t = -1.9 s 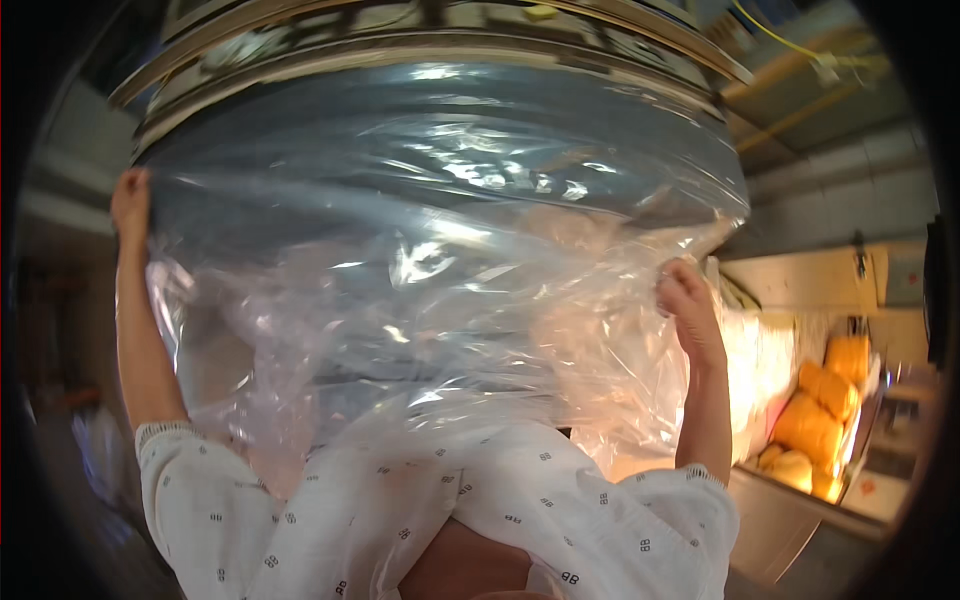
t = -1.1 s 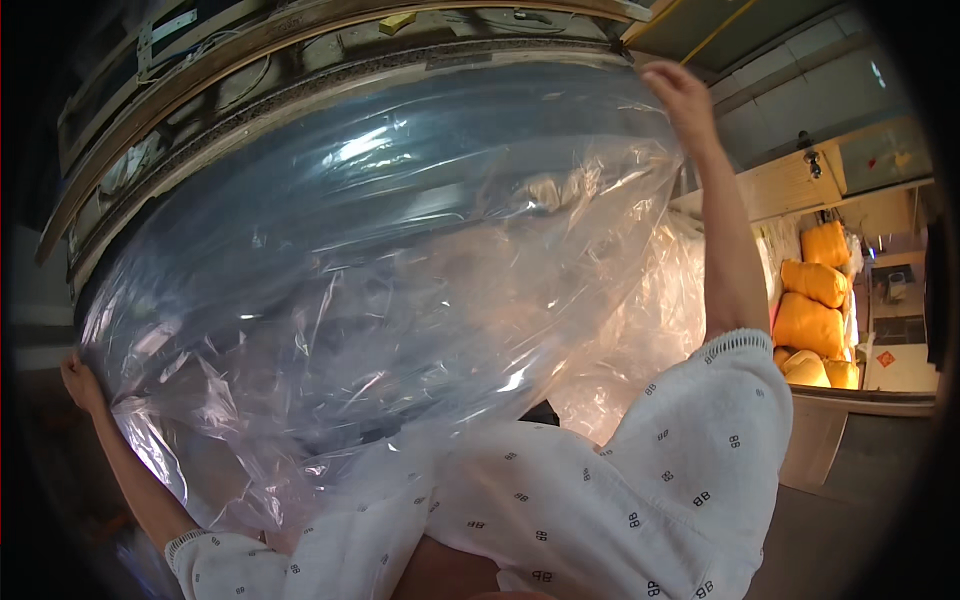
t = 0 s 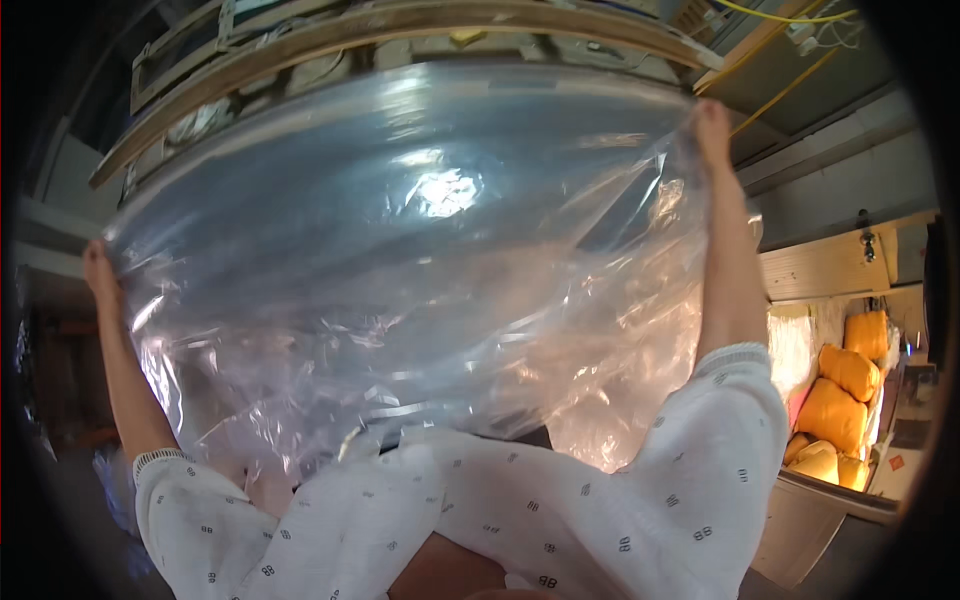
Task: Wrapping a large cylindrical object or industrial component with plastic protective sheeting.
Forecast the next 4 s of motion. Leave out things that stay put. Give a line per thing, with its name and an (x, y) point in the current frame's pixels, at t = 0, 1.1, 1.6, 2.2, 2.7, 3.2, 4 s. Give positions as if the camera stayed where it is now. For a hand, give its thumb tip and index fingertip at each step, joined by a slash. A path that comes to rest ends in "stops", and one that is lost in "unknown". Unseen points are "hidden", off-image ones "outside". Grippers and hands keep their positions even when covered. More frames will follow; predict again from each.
large clear plastic sheet: (420, 255) (443, 233) (436, 233) (448, 303) (427, 351) (425, 394) (513, 288)
left hand: (87, 250)/(89, 248) (102, 238)/(109, 235) (108, 213)/(112, 214) (292, 100)/(292, 63) (100, 303)/(102, 288) (46, 338)/(45, 329) (112, 282)/(116, 282)
right hand: (712, 99)/(709, 100) (693, 87)/(703, 99) (693, 105)/(702, 117) (682, 179)/(679, 193) (628, 226)/(623, 206) (661, 384)/(665, 375) (736, 179)/(748, 155)

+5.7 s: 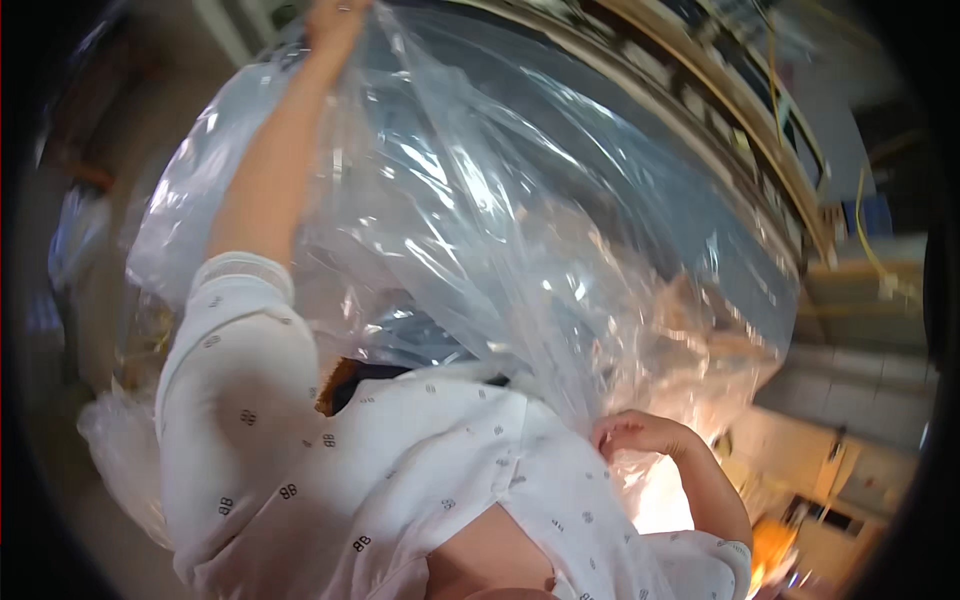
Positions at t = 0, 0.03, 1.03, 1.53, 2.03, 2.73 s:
large clear plastic sheet: (495, 232) (511, 238) (619, 268) (601, 299) (665, 257) (619, 233)
left hand: (373, 0)/(365, 1) (375, 0)/(367, 1) (224, 18)/(229, 15) (114, 148)/(123, 135) (203, 7)/outside outside
right hand: (608, 442)/(599, 445) (610, 446)/(601, 448) (770, 261)/(770, 262) (761, 267)/(763, 266) (843, 280)/(841, 271) (793, 255)/(791, 255)

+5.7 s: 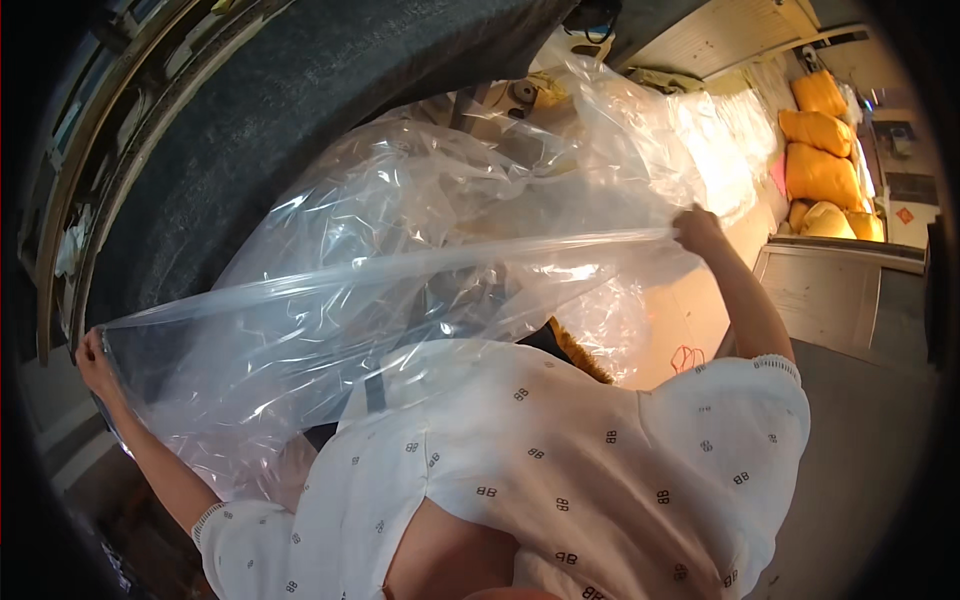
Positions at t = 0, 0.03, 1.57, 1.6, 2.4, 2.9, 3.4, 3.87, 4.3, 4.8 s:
large clear plastic sheet: (405, 270) (404, 270) (270, 292) (266, 296) (196, 396) (320, 245) (325, 236) (264, 267) (247, 292) (227, 282)
left hand: (90, 334)/(89, 333) (89, 339)/(88, 339) (93, 359)/(95, 362) (92, 358)/(94, 362) (85, 358)/(84, 353) (87, 364)/(88, 364) (98, 381)/(100, 377) (99, 388)/(99, 385) (104, 475)/(101, 465) (119, 508)/(115, 499)
right hand: (683, 236)/(676, 230) (700, 234)/(696, 228) outside outside (133, 382)/(170, 378) outside (394, 31)/(348, 40) (418, 64)/(416, 48) (345, 60)/(343, 39) outside

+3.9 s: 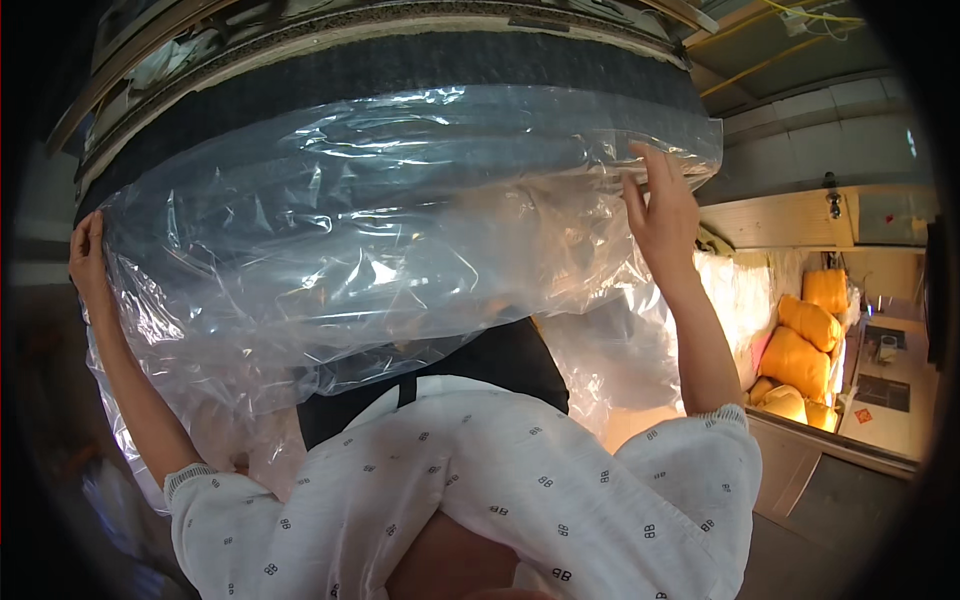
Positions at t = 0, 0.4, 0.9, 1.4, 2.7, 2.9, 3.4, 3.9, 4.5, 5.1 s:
large clear plastic sheet: (405, 240) (382, 254) (383, 236) (403, 184) (396, 170) (372, 210) (433, 253) (521, 216) (516, 206) (393, 293)
left hand: (96, 216)/(96, 212) (49, 313)/(52, 299) (47, 359)/(45, 345) (118, 127)/(121, 124) unknown
right hand: (625, 173)/(628, 159) (576, 125)/(581, 105) (635, 37)/(635, 34) (624, 31)/(624, 32) (639, 61)/(633, 65) (578, 86)/(571, 77) (565, 132)/(570, 109) (607, 151)/(595, 116) (582, 150)/(596, 136) (602, 297)/(596, 282)

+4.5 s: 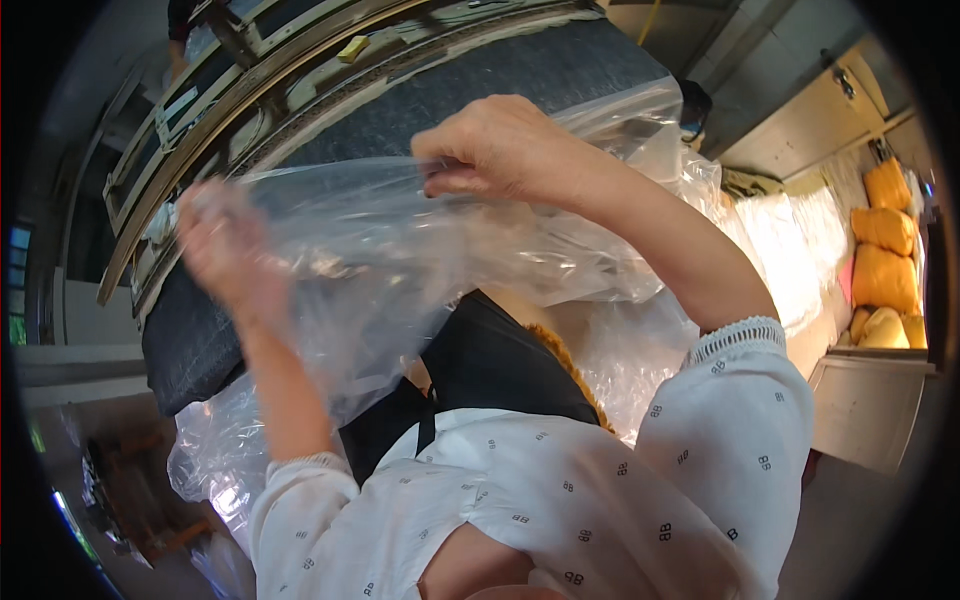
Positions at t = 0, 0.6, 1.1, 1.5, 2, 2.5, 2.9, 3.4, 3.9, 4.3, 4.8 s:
large clear plastic sheet: (405, 255) (378, 352) (494, 316) (522, 334) (491, 235) (406, 272) (311, 325) (296, 328) (231, 393) (322, 327) (397, 292)
left hand: (215, 200)/(197, 190) (68, 460)/(65, 457) (157, 288)/(154, 284) (147, 299)/(143, 296) (162, 359)/(164, 364) (168, 324)/(159, 324) (144, 323)/(146, 321) (144, 313)/(145, 312) (136, 331)/(139, 328) (141, 352)/(139, 349) (139, 322)/(139, 321)
right hand: (439, 176)/(453, 153) (556, 303)/(526, 294) (787, 280)/(793, 253) (782, 344)/(781, 340) (744, 7)/(745, 1) (618, 32)/(618, 19) (510, 1)/outside (153, 352)/(159, 356) (32, 326)/(102, 396) (404, 369)/(376, 342) (608, 312)/(600, 291)

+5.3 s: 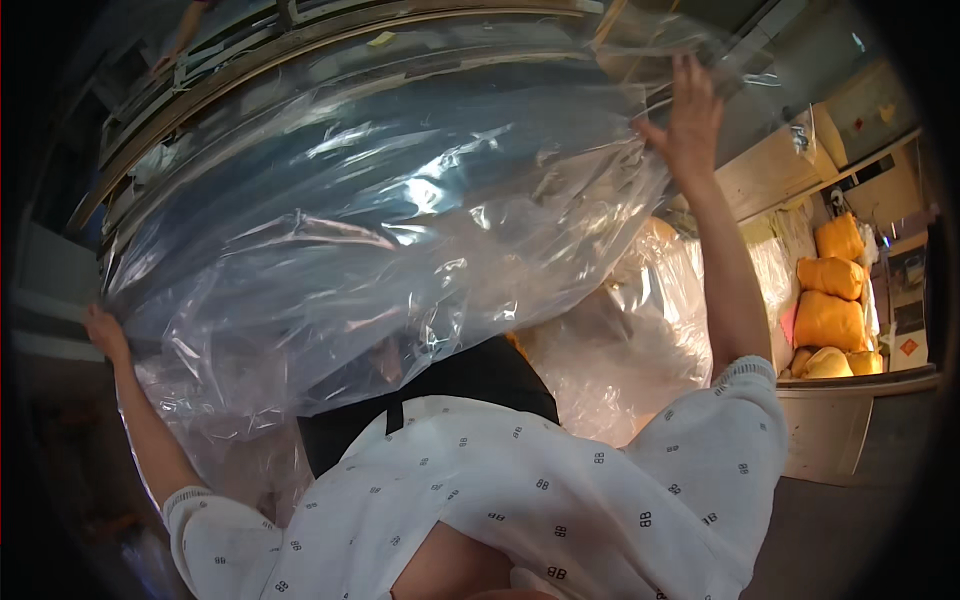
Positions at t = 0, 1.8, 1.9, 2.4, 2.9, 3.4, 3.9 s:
large clear plastic sheet: (398, 232) (402, 275) (395, 272) (379, 284) (362, 296) (273, 275) (325, 245)
left hand: (98, 311)/(93, 307) (95, 310)/(97, 305) (90, 341)/(94, 337) (76, 400)/(80, 399) (72, 450)/(72, 445) (41, 354)/(40, 342) (128, 219)/(129, 220)
right hand: (641, 119)/(680, 61) (630, 120)/(632, 123) (637, 105)/(638, 106) (580, 61)/(586, 55) (452, 132)/(445, 118) outside (595, 52)/(600, 55)

